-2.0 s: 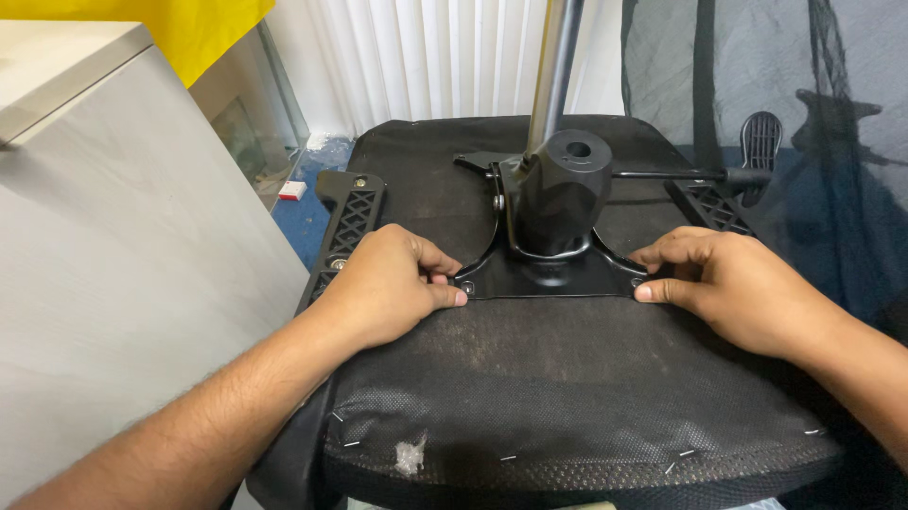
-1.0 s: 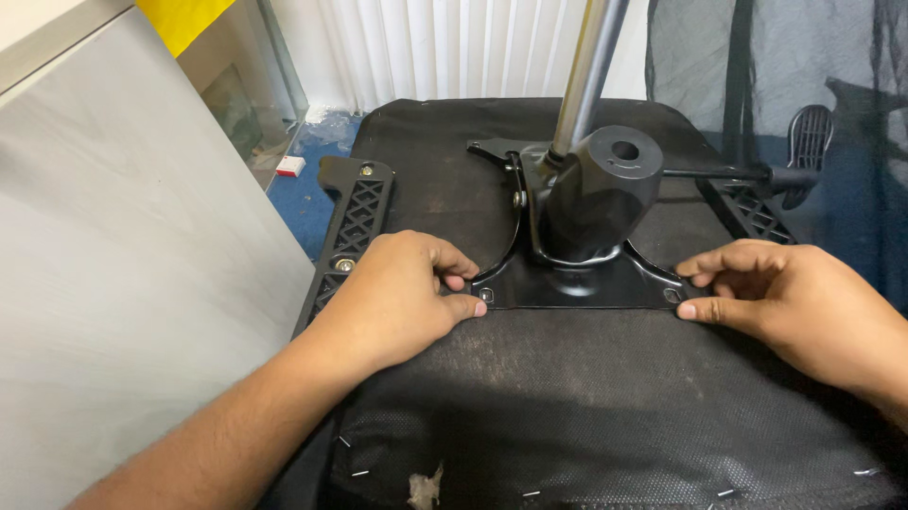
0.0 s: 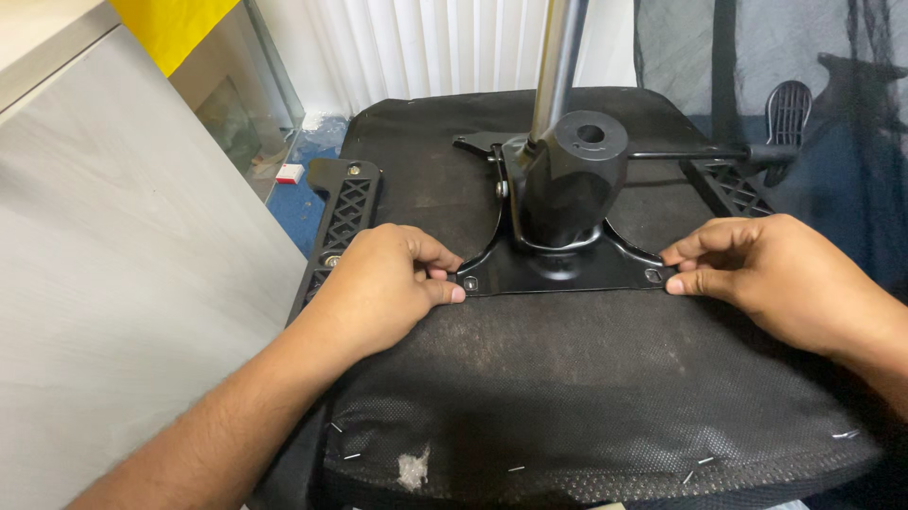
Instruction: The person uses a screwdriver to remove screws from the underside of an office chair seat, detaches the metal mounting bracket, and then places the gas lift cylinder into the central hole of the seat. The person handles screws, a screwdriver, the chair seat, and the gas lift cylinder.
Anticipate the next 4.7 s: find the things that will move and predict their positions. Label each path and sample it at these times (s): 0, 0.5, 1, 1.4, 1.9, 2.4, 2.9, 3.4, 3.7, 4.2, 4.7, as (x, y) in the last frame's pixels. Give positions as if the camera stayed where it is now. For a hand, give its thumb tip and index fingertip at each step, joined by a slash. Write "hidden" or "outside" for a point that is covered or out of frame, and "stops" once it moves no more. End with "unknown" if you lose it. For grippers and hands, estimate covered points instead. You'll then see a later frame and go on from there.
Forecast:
right hand: (664, 282)/(670, 273) (667, 286)/(672, 270) (679, 288)/(677, 271) (676, 293)/(679, 275) (665, 288)/(673, 273) (671, 294)/(678, 278) stops

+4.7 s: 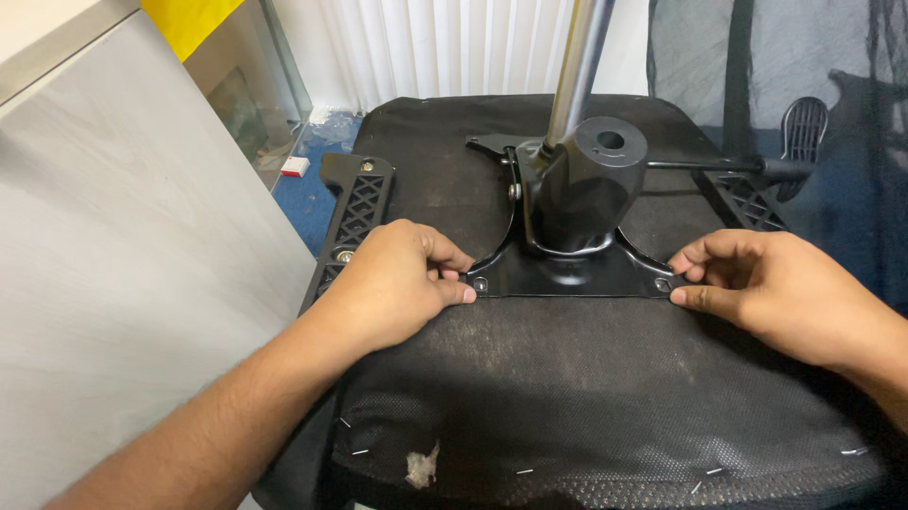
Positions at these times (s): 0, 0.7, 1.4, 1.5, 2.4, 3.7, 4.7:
black metal mounting bracket with knob: (567, 222) (550, 243) stops
silver screw: hidden hidden hidden hidden hidden (149, 195) (243, 188)
left hand: (470, 298)/(468, 269) (449, 292)/(437, 264) outside outside outside outside outside
right hand: (678, 300)/(682, 281) (547, 324)/(552, 300) (395, 375)/(402, 340) (378, 375)/(384, 340) (310, 354)/(321, 319) (180, 212)/(170, 204) (279, 209)/(261, 196)

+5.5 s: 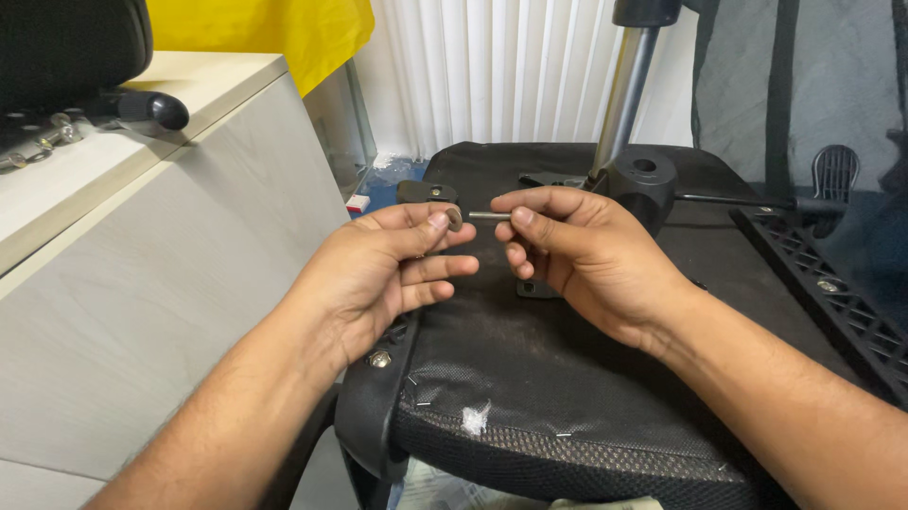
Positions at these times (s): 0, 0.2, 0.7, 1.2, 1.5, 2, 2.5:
silver screw: (491, 215) (490, 224) (500, 229) (498, 238) (518, 248) (534, 270) (535, 273)
small metal washer: (454, 218) (466, 225) (486, 229) (506, 240) (528, 251) (535, 266) (537, 264)
left hand: (436, 216)/(454, 218) (457, 223)/(475, 222) (465, 225)/(489, 239) (490, 235)/(502, 249) (498, 242)/(501, 251) (535, 272)/(546, 249) (535, 266)/(546, 242)
right hand: (522, 210)/(495, 209) (519, 219)/(495, 217) (524, 225)/(503, 222) (521, 236)/(503, 217) (540, 248)/(527, 247) (551, 259)/(547, 259) (545, 251)/(536, 240)

